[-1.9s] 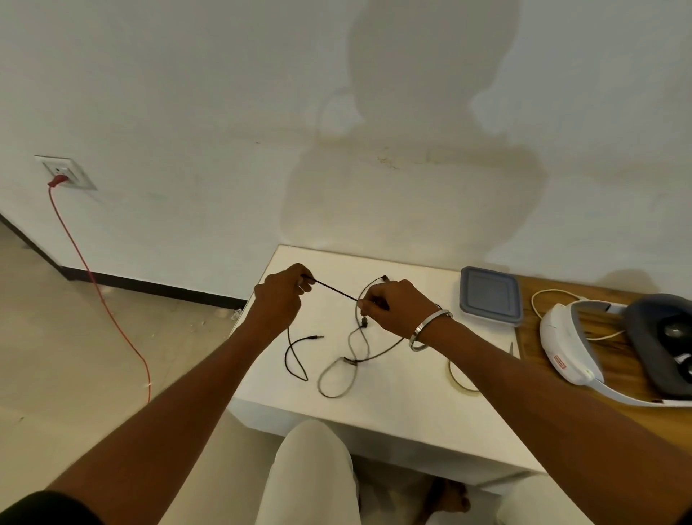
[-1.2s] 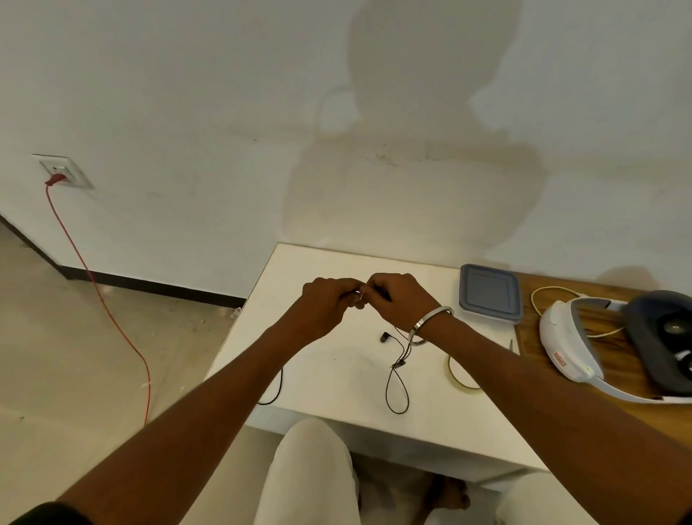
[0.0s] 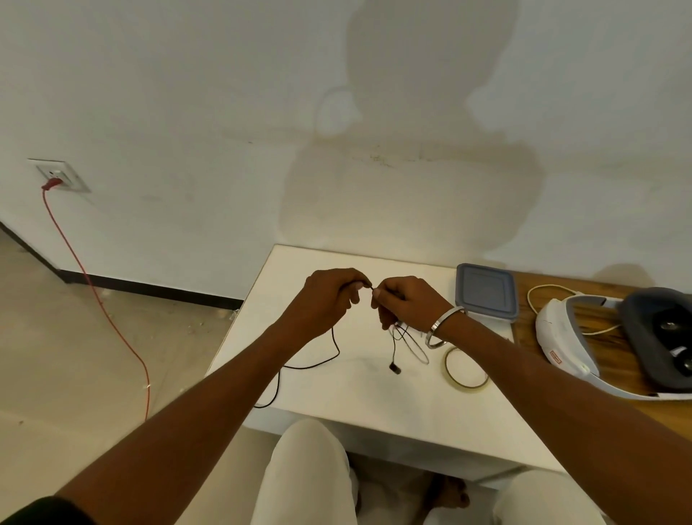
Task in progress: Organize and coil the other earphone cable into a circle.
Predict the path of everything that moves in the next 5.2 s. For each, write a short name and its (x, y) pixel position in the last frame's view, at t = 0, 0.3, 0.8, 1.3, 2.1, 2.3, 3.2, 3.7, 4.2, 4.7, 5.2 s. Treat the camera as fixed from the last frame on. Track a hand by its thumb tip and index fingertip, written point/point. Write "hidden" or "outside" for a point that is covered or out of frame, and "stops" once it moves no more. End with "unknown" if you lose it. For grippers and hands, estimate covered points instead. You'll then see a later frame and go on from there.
black wired earphones: (373, 319) (366, 303) (366, 294) (358, 321) (369, 331) (364, 331) (366, 347) (342, 317) (346, 319) (358, 327) (359, 338)
left hand: (354, 280)/(367, 284) (343, 270)/(354, 276) (327, 261)/(336, 267) (345, 266)/(355, 271) (366, 309)/(369, 259) (361, 300)/(372, 282) (373, 325)/(380, 291) (320, 261)/(333, 268) (316, 270)/(328, 276) (364, 327)/(370, 341) (371, 334)/(376, 350)
right hand: (376, 291)/(375, 307) (377, 307)/(367, 306) (404, 321)/(388, 310) (362, 304)/(357, 292) (364, 290)/(362, 307) (368, 291)/(369, 306) (376, 297)/(376, 311) (384, 306)/(385, 325) (354, 341)/(356, 364) (368, 267)/(347, 276) (368, 292)/(353, 296)

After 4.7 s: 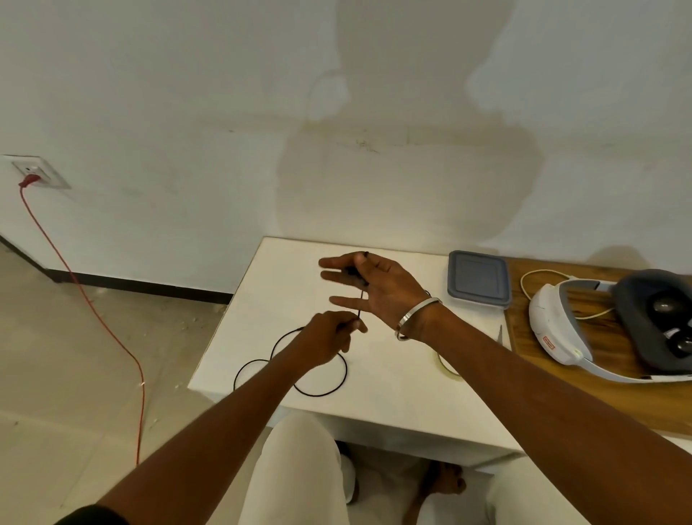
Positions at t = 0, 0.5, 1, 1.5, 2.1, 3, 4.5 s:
black wired earphones: (346, 319) (347, 331) (328, 333) (337, 334) (353, 307) (357, 324) (363, 303)
left hand: (354, 319)/(360, 333) (360, 326)/(366, 342) (341, 307)/(346, 312) (346, 298)/(354, 297) (358, 328)/(373, 334) (341, 315)/(344, 321) (355, 333)/(366, 338)
right hand: (353, 257)/(330, 267) (356, 283)/(340, 288) (351, 309)/(357, 328) (337, 316)/(333, 334) (368, 254)/(356, 259) (369, 332)/(369, 342) (358, 285)/(344, 290)

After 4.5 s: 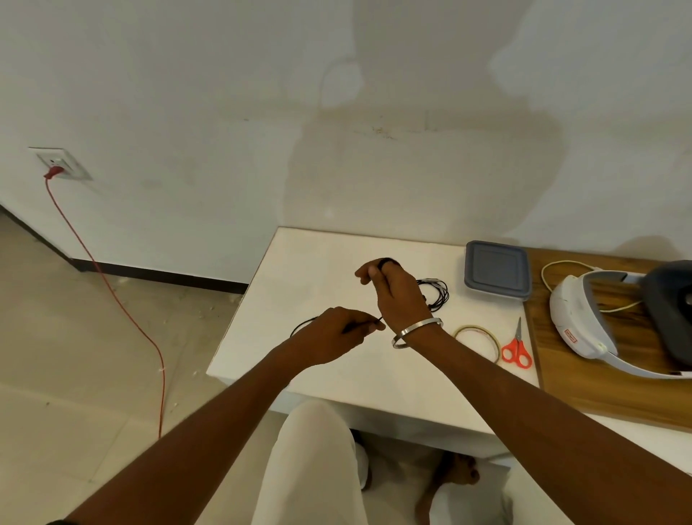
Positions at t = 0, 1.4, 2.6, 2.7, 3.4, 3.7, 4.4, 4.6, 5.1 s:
black wired earphones: (378, 292) (377, 280) (361, 324) (363, 328) (362, 280) (376, 281) (369, 318) (363, 323) (356, 330)
left hand: (371, 322)/(381, 328) (377, 312)/(390, 326) (347, 298)/(351, 303) (345, 294)/(349, 301) (358, 303)/(366, 325) (355, 313)/(365, 329) (342, 304)/(348, 303) (352, 309)/(353, 300) (362, 317)/(350, 317)
right hand: (374, 275)/(359, 279) (384, 240)/(370, 258) (350, 317)/(359, 346) (347, 309)/(353, 339) (368, 243)/(353, 261) (368, 263)/(357, 280) (364, 337)/(378, 345) (356, 351)/(368, 355) (350, 360)/(359, 360)

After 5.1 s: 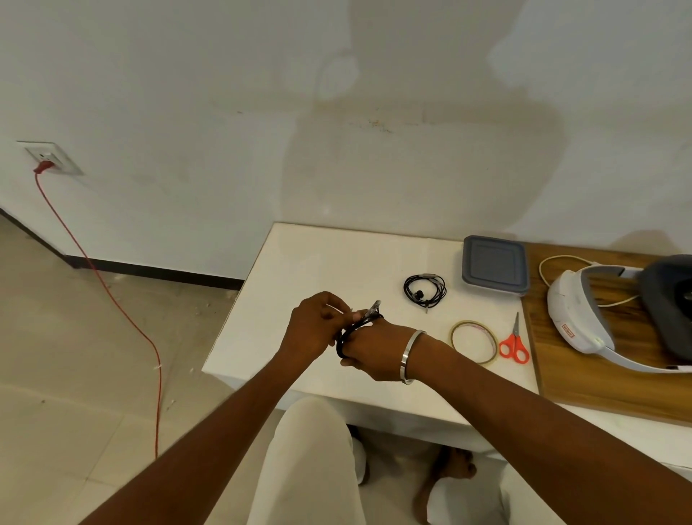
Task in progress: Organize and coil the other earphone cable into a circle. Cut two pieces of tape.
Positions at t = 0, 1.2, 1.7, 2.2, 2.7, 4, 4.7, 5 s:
black wired earphones: (353, 327) (352, 337) (357, 339) (357, 345) (358, 340) (346, 337) (336, 332) (336, 332)
left hand: (359, 313)/(347, 314) (358, 326)/(357, 338) (354, 346)/(361, 351) (361, 330)/(369, 349) (353, 324)/(344, 344) (336, 319)/(326, 312) (375, 315)/(372, 298) (422, 338)/(422, 322)
right hand: (347, 357)/(356, 356) (344, 367)/(360, 366) (350, 369)/(360, 369) (355, 373)/(366, 372) (354, 366)/(359, 359) (348, 349)/(347, 326) (408, 332)/(396, 301) (463, 341)/(458, 315)

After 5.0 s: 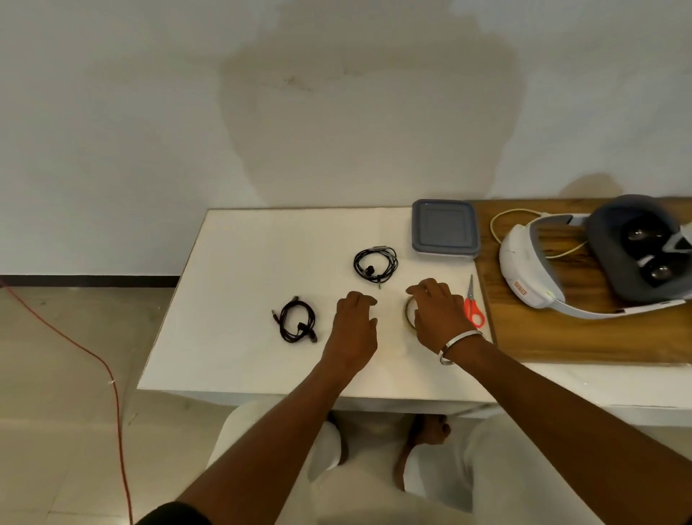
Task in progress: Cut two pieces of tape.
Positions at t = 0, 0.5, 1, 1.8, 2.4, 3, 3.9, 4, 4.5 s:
roll of clear tape: (416, 313) (427, 313) (430, 312) (406, 323) (414, 326) (404, 330) (400, 346) (399, 346) (390, 356)
left hand: (373, 318)/(373, 299) (400, 327)/(396, 313) (399, 311)/(399, 305) (390, 308)/(390, 299) (404, 314)/(401, 296) (416, 311)/(405, 300) (411, 320)/(416, 310) (411, 322)/(416, 311) (406, 328)/(412, 312)
right hand: (416, 314)/(409, 287) (421, 334)/(421, 324) (424, 328)/(423, 321) (407, 328)/(410, 322) (409, 286)/(414, 287) (408, 290)/(412, 292) (408, 293)/(411, 293) (407, 294)/(411, 295) (403, 294)/(408, 298)

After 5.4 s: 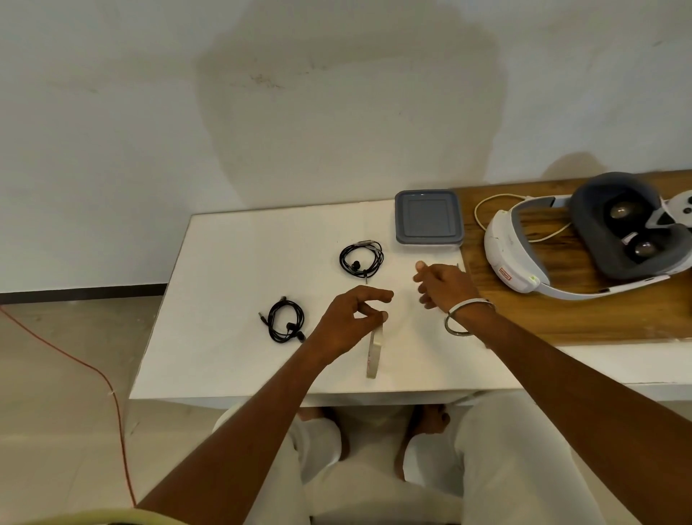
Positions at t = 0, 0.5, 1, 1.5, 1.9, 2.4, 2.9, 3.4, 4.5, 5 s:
roll of clear tape: (375, 350) (376, 345) (376, 344) (368, 345) (367, 349) (367, 349) (370, 349) (366, 351) (390, 330) (399, 335)
orange-handled scissors: (446, 293) (440, 293) (417, 303) (403, 327) (398, 327) (399, 327) (399, 325) (433, 299) (424, 298) (424, 298)
left hand: (386, 314)/(391, 294) (374, 313)/(386, 292) (377, 309)/(387, 287) (373, 312)/(387, 291) (373, 317)/(388, 296) (374, 319)/(390, 298) (377, 319)/(392, 293) (377, 321)/(384, 285) (388, 300)/(378, 266) (393, 321)/(380, 295)
right hand: (416, 265)/(417, 279) (437, 302)/(447, 287) (419, 312)/(437, 315) (402, 345)/(415, 348) (400, 341)/(412, 345) (402, 342)/(412, 345) (405, 336)/(417, 344) (433, 311)/(458, 309) (389, 328)/(403, 324) (381, 352)/(402, 342)

